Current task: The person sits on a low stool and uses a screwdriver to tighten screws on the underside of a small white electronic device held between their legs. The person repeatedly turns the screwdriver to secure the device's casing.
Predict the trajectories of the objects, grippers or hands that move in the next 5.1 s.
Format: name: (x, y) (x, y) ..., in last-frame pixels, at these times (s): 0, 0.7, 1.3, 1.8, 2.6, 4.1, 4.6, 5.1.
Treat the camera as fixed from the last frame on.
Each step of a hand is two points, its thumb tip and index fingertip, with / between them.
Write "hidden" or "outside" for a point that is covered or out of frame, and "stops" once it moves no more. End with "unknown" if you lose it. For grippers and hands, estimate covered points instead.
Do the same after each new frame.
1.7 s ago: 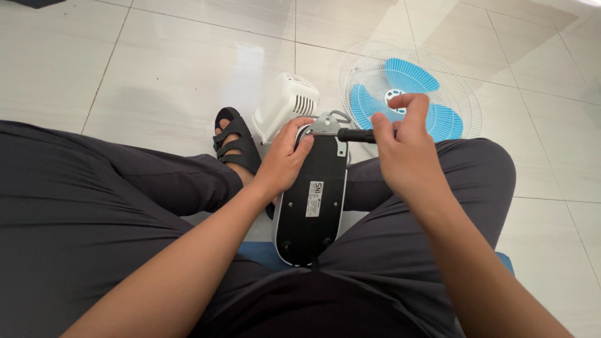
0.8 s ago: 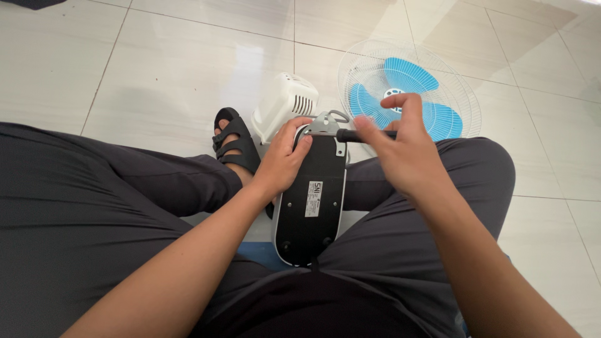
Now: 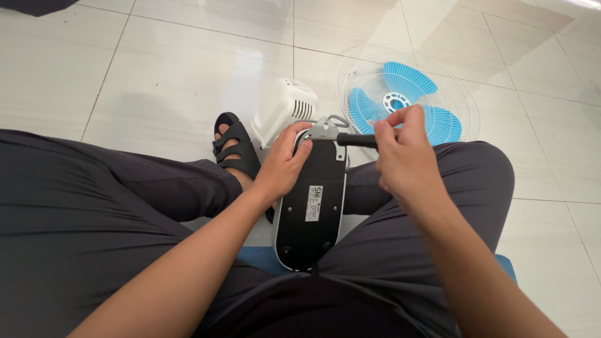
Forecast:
right hand: (378, 123)/(387, 128) (371, 133)/(371, 130) (366, 142)/(371, 134) (370, 132)/(376, 133) (364, 133)/(366, 131) (370, 131)/(362, 143) (349, 137)/(356, 137) (362, 141)/(360, 135)

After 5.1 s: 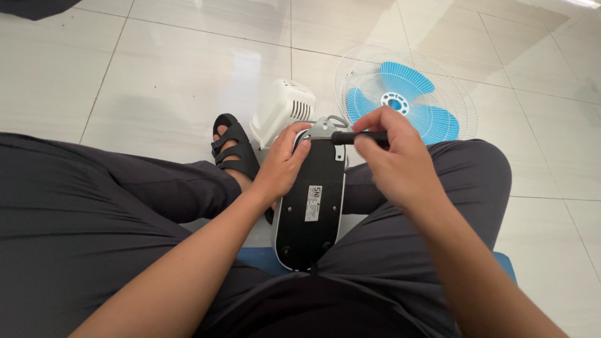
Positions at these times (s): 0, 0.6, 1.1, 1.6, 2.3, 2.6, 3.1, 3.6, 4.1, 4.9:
right hand: (360, 139)/(358, 134) (360, 138)/(357, 125) (351, 136)/(349, 125) (354, 131)/(357, 126) (354, 138)/(355, 126) (357, 132)/(358, 128) (347, 136)/(351, 131) (357, 148)/(355, 139) (347, 144)/(346, 129) (347, 144)/(357, 130)

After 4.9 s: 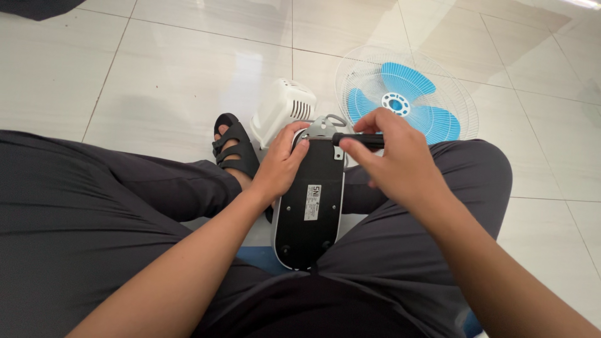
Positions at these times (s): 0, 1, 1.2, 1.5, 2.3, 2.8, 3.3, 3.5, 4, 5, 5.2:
right hand: (347, 143)/(358, 129) (348, 143)/(344, 126) (352, 130)/(352, 131) (342, 145)/(342, 130) (354, 135)/(359, 145) (352, 149)/(361, 133) (341, 149)/(347, 130) (347, 133)/(362, 141) (343, 151)/(356, 146) (348, 140)/(355, 130) (350, 135)/(356, 135)

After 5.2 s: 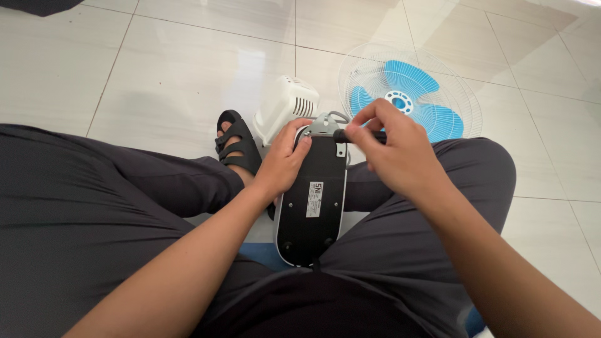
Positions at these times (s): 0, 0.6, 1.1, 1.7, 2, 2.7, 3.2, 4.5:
left hand: (309, 138)/(310, 123) (309, 138)/(310, 123) (310, 138)/(310, 124) (310, 138)/(310, 123) (313, 143)/(311, 122) (314, 145)/(311, 123) (314, 145)/(311, 123) (334, 146)/(328, 118)
right hand: (353, 131)/(359, 131) (362, 116)/(364, 114) (343, 140)/(356, 139) (357, 147)/(369, 139) (358, 130)/(372, 126) (351, 125)/(366, 116) (356, 134)/(363, 156) (356, 124)/(353, 120)

